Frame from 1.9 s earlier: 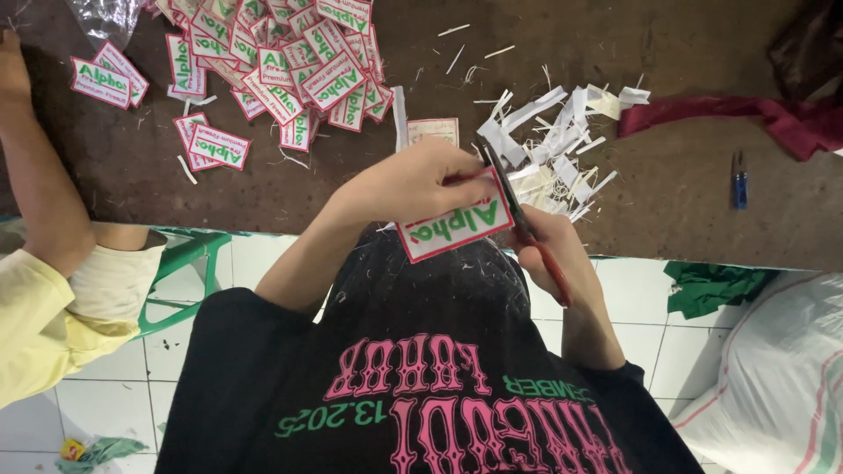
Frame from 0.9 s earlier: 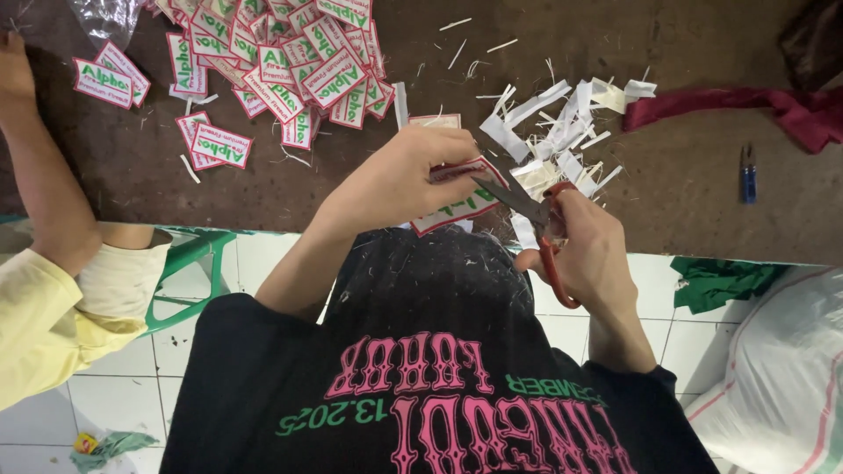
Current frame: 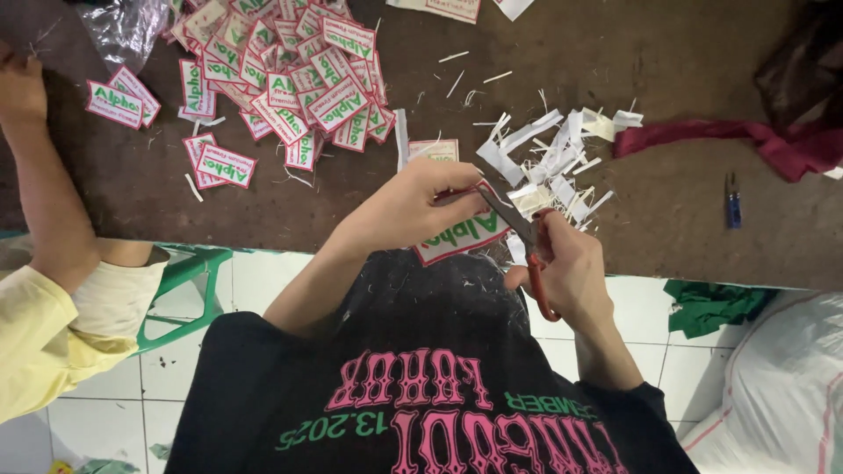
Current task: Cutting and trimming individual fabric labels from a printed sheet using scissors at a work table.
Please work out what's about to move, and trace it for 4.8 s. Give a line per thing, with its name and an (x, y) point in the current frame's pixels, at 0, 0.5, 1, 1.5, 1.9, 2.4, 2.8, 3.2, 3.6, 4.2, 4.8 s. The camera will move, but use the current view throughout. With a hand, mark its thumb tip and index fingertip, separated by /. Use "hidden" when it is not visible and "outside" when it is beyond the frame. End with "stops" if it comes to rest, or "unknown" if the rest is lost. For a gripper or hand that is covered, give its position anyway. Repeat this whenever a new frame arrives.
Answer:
red-handled scissors: (527, 237) (538, 245) (490, 252) (478, 238) (483, 238) (502, 205) (518, 206) (503, 233) (512, 225) (516, 238) (508, 221)
red-bordered Alpha label: (458, 226) (443, 226) (336, 114) (333, 107) stops
Alpha label fabric piece: (433, 151) (433, 151) (433, 151) (433, 151) (434, 174) (429, 75) (408, 99) (426, 100) (432, 142) (428, 135) (409, 112)
left hand: (482, 197)/(485, 207) (466, 196)/(472, 199) (326, 88)/(338, 90) (425, 161)/(425, 143) (433, 159)/(427, 158) (447, 95)/(450, 95) (427, 116)/(421, 96) (452, 152)/(438, 114) (457, 130)/(446, 89) (478, 158)/(453, 98) (485, 151)/(458, 113)
right hand: (503, 291)/(543, 250) (518, 286)/(528, 240) (471, 250)/(503, 282) (458, 234)/(483, 259) (472, 237)/(493, 250) (503, 217)/(484, 219) (520, 206)/(489, 221) (512, 251)/(487, 255) (508, 249)/(506, 250) (525, 266)/(496, 257) (525, 253)/(494, 247)

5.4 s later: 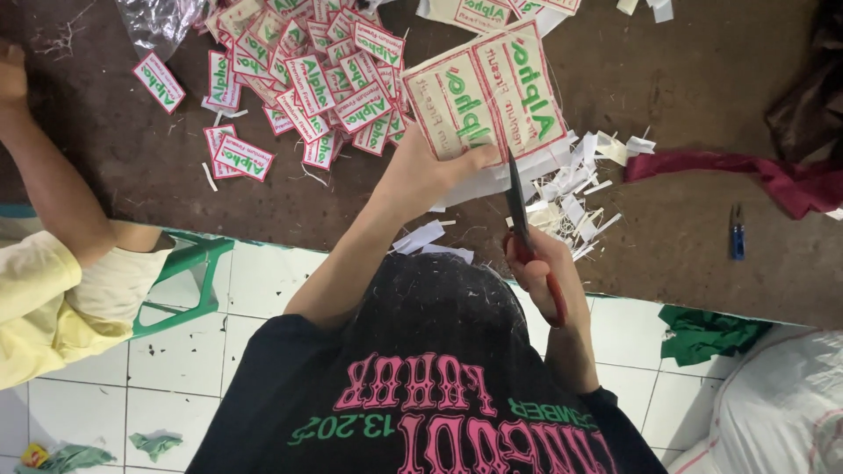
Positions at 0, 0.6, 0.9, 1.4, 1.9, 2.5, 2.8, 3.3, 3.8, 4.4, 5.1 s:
red-handled scissors: (522, 230) (516, 230) (517, 230) (518, 233) (513, 244) (517, 239) (519, 247) (519, 257) (505, 245) (526, 239) (534, 219)
Alpha label fabric piece: (486, 103) (488, 116) (488, 118) (497, 124) (493, 131) (498, 151) (500, 158) (513, 187) (474, 194) (490, 202) (499, 188)
cream-backed Alpha label: hidden hidden hidden hidden hidden hidden hidden (554, 181) (530, 167) (556, 159) (570, 170)
left hand: (506, 157)/(486, 115) (507, 170)/(496, 134) (513, 173)/(500, 139) (517, 184)/(506, 149) (513, 187)/(504, 151) (512, 185)/(505, 159) (513, 177)/(503, 156) (518, 209)/(511, 191) (490, 189)/(485, 175) (519, 189)/(504, 188) (526, 182)/(515, 179)
right hand: (542, 268)/(504, 264) (539, 268)/(501, 273) (534, 272)/(500, 269) (535, 270)/(496, 269) (536, 284)/(490, 277) (526, 278)/(492, 268) (541, 291)/(486, 270) (532, 291)/(489, 286) (506, 277)/(484, 284) (490, 251)/(491, 258) (541, 247)/(511, 258)

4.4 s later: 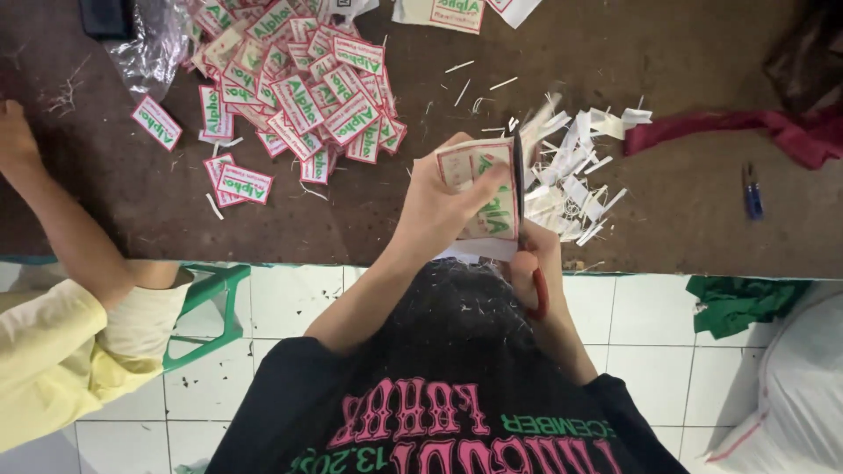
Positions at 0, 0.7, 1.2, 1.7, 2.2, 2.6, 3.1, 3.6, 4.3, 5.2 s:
red-handled scissors: (522, 224) (528, 202) (542, 196) (597, 186) (579, 199) (606, 180) (526, 211) (530, 214) (534, 231) (531, 216)
Alpha label fabric piece: (479, 191) (488, 176) (479, 154) (527, 207) (484, 238) (500, 194) (468, 158) (441, 148) (453, 150) (464, 174)
cream-backed Alpha label: (537, 138) (555, 149) hidden hidden hidden hidden (486, 207) stops
left hand: (506, 174)/(492, 175) (513, 166)/(503, 165) (506, 161)/(507, 143) (521, 239)/(547, 248) (504, 213)/(496, 212) (523, 247)/(528, 202) (495, 161)/(495, 156) (474, 154)/(474, 135) (502, 161)/(490, 134) (522, 183)/(520, 177)
right hand: (486, 240)/(491, 248) (537, 229)/(511, 245) (559, 208)/(512, 240) (532, 215)/(528, 192) (528, 205)/(525, 197) (552, 187)/(543, 177) (532, 224)/(499, 250) (519, 235)/(513, 232) (558, 264)/(502, 243) (536, 238)/(500, 242)

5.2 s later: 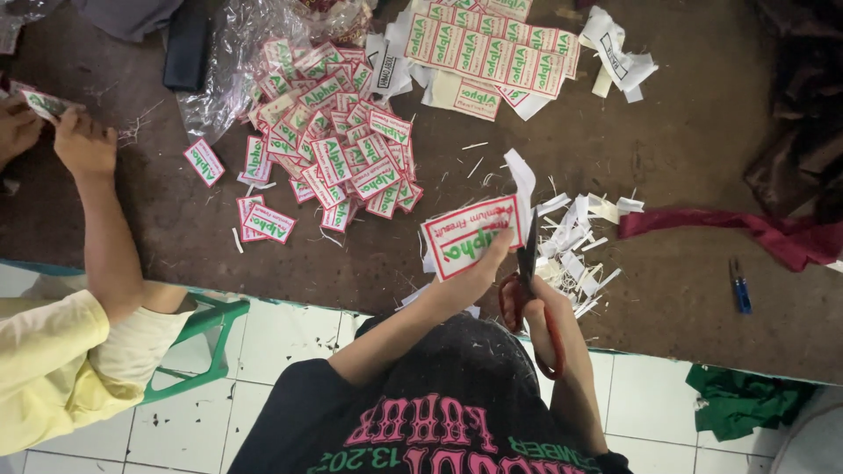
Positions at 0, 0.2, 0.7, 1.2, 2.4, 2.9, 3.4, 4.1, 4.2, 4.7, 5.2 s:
red-handled scissors: (527, 279) (526, 289) (540, 295) (533, 289) (525, 290) (529, 280) (542, 281) (532, 289) (535, 287) (548, 284) (558, 278)
Alpha label fabric piece: (472, 236) (462, 229) (474, 231) (474, 239) (468, 243) (479, 254) (472, 249) (473, 248) (476, 248) (486, 249) (477, 226)
left hand: (521, 248)/(519, 243) (502, 230)/(499, 248) (510, 245)/(502, 264) (515, 257)/(506, 272) (534, 277)/(525, 280) (542, 292)/(534, 291) (540, 300)/(536, 295) (544, 310)/(543, 299) (547, 310)/(546, 300) (527, 306)/(533, 292) (504, 245)/(513, 241)
right hand: (530, 298)/(498, 300) (530, 307)/(502, 294) (565, 324)/(512, 308) (550, 330)/(510, 317) (546, 331)/(506, 324) (548, 324)/(508, 323) (564, 305)/(513, 316) (547, 328)/(516, 325) (550, 327)/(520, 326) (550, 303)/(513, 298) (541, 282)/(521, 293)

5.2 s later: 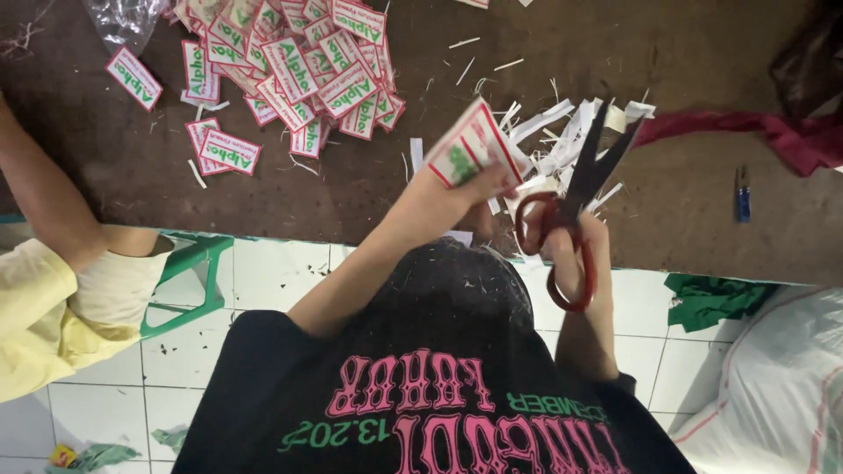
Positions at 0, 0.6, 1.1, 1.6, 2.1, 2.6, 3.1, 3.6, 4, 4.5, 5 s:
red-handled scissors: (572, 211) (544, 227) (539, 234) (536, 230) (532, 222) (535, 224) stops
Alpha label fabric piece: (474, 149) (483, 135) (488, 142) (492, 142) (490, 147) (489, 156) (496, 168) (499, 171) (498, 191) (501, 204) (495, 200)
left hand: (508, 171)/(518, 165) (516, 168)/(507, 164) (519, 179)/(514, 168) (517, 186)/(513, 170) (515, 194)/(517, 170) (512, 176)/(509, 162) (522, 184)/(519, 170) (518, 171)/(517, 154) (524, 176)/(516, 172) (527, 188)/(520, 184) (520, 180)/(519, 173)
right hand: (552, 217)/(526, 227) (560, 275)/(517, 252) (562, 275)/(518, 262) (555, 279)/(515, 267) (539, 269)/(512, 257) (537, 267)/(513, 255) (543, 267)/(513, 257) (536, 263)/(512, 258) (522, 240)/(505, 263) (526, 238)/(501, 254) (574, 253)/(520, 282)

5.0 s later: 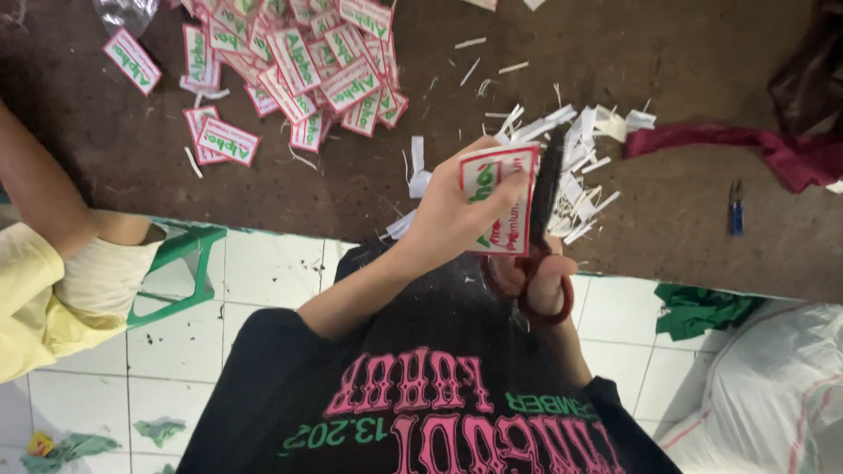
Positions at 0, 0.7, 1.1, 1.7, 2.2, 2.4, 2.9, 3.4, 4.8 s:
red-handled scissors: (540, 224) (547, 250) (551, 243) (549, 237) (545, 238) (546, 239) (543, 235) (539, 235) (553, 217)
Alpha label fabric piece: (497, 201) (458, 183) (472, 209) (468, 207) (468, 207) (471, 208) (466, 207) (468, 215) (474, 206)
left hand: (522, 183)/(521, 176) (478, 167)/(495, 166) (494, 188)/(511, 199) (487, 187)/(507, 195) (482, 185)/(498, 191) (485, 186)/(501, 192) (481, 185)/(497, 191) (490, 182)/(500, 195) (483, 173)/(496, 186)
right hand: (573, 258)/(517, 284) (557, 277)/(537, 273) (582, 285)/(537, 270) (585, 280)/(542, 272) (584, 289)/(533, 275) (583, 285)/(529, 271) (562, 280)/(542, 271) (560, 288)/(532, 267) (561, 243)/(534, 259)

